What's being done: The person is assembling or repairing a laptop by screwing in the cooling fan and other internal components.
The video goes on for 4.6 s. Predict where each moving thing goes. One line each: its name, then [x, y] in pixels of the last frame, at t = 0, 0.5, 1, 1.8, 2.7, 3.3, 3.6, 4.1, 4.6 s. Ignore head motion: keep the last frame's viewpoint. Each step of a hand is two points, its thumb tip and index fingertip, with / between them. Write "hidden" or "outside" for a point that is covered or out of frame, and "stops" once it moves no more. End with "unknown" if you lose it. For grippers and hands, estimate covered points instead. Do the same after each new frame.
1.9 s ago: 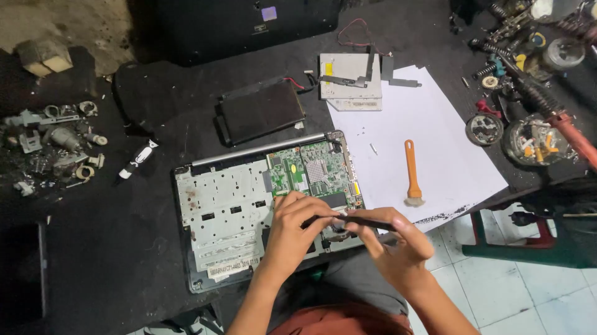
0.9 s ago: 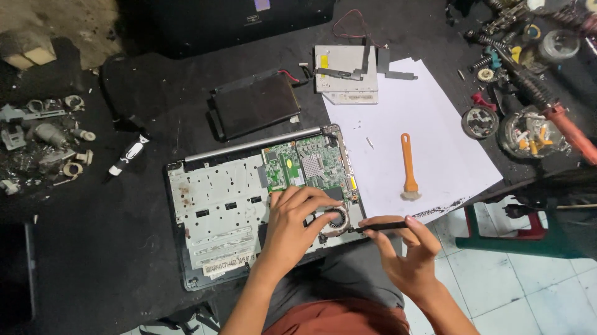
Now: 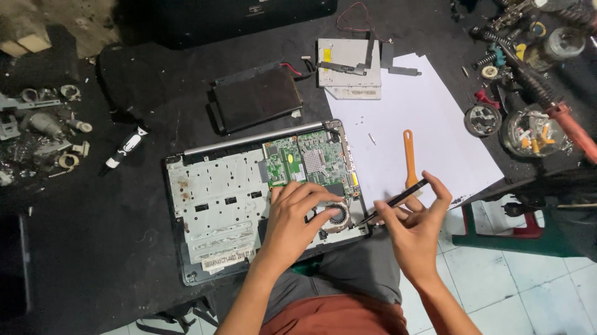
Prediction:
black precision screwdriver: [396, 200] [388, 200] [390, 200] [386, 216] [389, 216] [364, 226] [370, 230] [366, 228] [370, 237]
right hand: [380, 205]/[422, 178] [375, 203]/[412, 176] [376, 203]/[416, 175] [365, 220]/[408, 206] [367, 220]/[413, 207] [371, 234]/[379, 226] [369, 233]/[388, 228] [362, 241]/[382, 228] [368, 238]/[384, 246]

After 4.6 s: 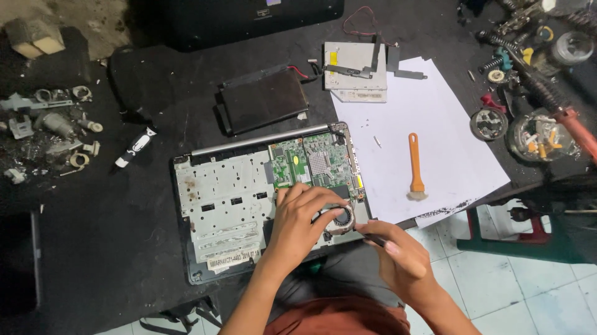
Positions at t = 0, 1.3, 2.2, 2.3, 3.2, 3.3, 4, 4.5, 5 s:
black precision screwdriver: [375, 239] [410, 105] [380, 220] [379, 218] [369, 213] stops
right hand: [373, 241]/[390, 248] [396, 112]/[438, 89] [369, 228]/[407, 198] [369, 225]/[407, 198] [357, 221]/[394, 191] stops

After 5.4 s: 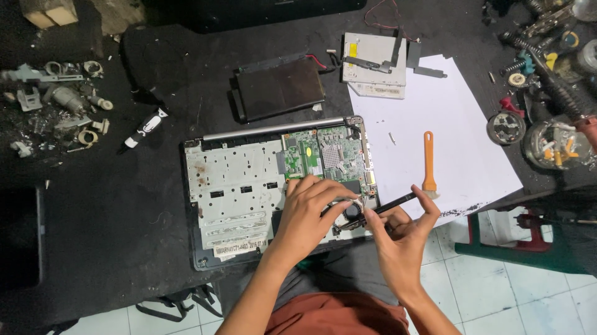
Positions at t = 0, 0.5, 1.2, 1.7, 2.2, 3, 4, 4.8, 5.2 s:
black precision screwdriver: [382, 209] [358, 235] [360, 236] [351, 236] [353, 244] [473, 137] [454, 140] stops
L-shaped black laptop speaker: [417, 67] [417, 67] [417, 67] [417, 67] [417, 67] [417, 67] [422, 34] [408, 55] [404, 74]
slim black laptop speaker: [367, 64] [367, 64] [367, 64] [367, 64] [367, 64] [367, 64] [367, 64] [386, 73] [394, 85]
right hand: [369, 214]/[411, 189] [348, 242]/[377, 238] [352, 239]/[376, 239] [359, 239]/[362, 237] [368, 242]/[367, 249] [465, 146]/[492, 102] [434, 50]/[406, 35] [402, 71]/[398, 57] [427, 64]/[399, 66]

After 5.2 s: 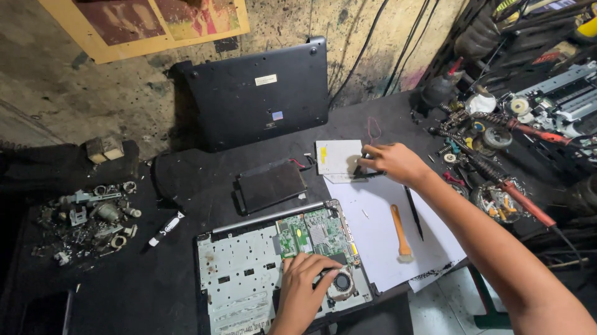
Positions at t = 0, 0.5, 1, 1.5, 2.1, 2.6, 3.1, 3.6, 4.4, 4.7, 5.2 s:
L-shaped black laptop speaker: [366, 166] hidden hidden hidden [356, 283] hidden hidden hidden [336, 332] [360, 326] [357, 318]
slim black laptop speaker: [360, 174] [369, 188] [349, 168] [297, 240] outside [204, 328] [204, 313] [205, 310] hidden hidden hidden
left hand: [336, 269]/[341, 267] [337, 270]/[342, 267] [338, 271]/[342, 268] [279, 265]/[309, 250] outside/[198, 329] [199, 334]/[198, 320] [199, 325]/[201, 327] [202, 324]/[201, 331] [321, 328]/[332, 308] [344, 331]/[353, 329] [344, 325]/[345, 314]
right hand: [381, 157]/[361, 160] [371, 159]/[356, 160] [370, 156]/[372, 148] [362, 223]/[344, 220] [373, 273]/[366, 270] [415, 250]/[414, 245] outside/[268, 331] outside/[264, 333] outside outside [364, 329]/[354, 314]

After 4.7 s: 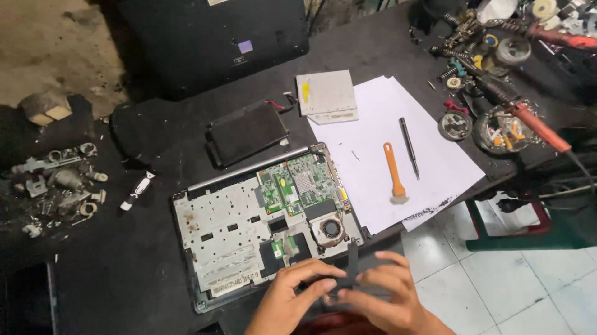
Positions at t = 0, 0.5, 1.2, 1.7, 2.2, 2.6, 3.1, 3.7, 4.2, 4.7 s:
L-shaped black laptop speaker: [351, 274] [348, 266] [354, 271] [354, 271] [356, 261] [355, 253] [358, 226] [353, 224] [353, 225] [348, 228]
left hand: [334, 280]/[344, 277] [334, 272]/[336, 262] [334, 266]/[339, 261] [338, 265]/[340, 266] [345, 263]/[343, 272] [346, 255]/[343, 265] [334, 241]/[336, 225] [334, 241]/[336, 230] stops
right hand: [340, 295]/[340, 293] [357, 274]/[345, 262] [354, 270]/[349, 260] [358, 273]/[348, 265] [358, 269]/[357, 262] [360, 258]/[358, 256] [356, 221]/[354, 215] [354, 218]/[351, 209] stops

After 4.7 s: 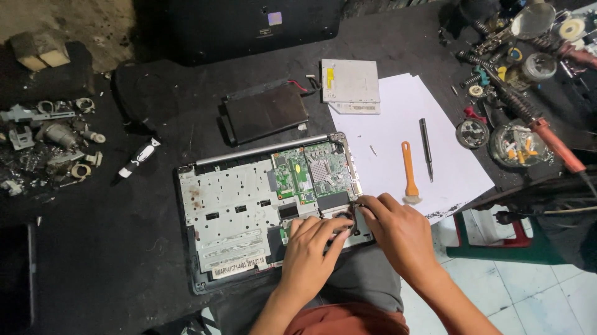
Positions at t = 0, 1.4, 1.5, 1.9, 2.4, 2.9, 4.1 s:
left hand: [347, 233]/[350, 225] [338, 226]/[341, 222] [338, 227]/[341, 221] [339, 227]/[342, 224] [339, 227]/[343, 218] [334, 224]/[342, 215] [349, 240]/[348, 221]
right hand: [363, 209]/[361, 202] [364, 214]/[358, 201] [364, 212]/[358, 200] [364, 212]/[362, 205] [364, 211]/[363, 203] [377, 207]/[371, 195] [368, 216]/[377, 208]

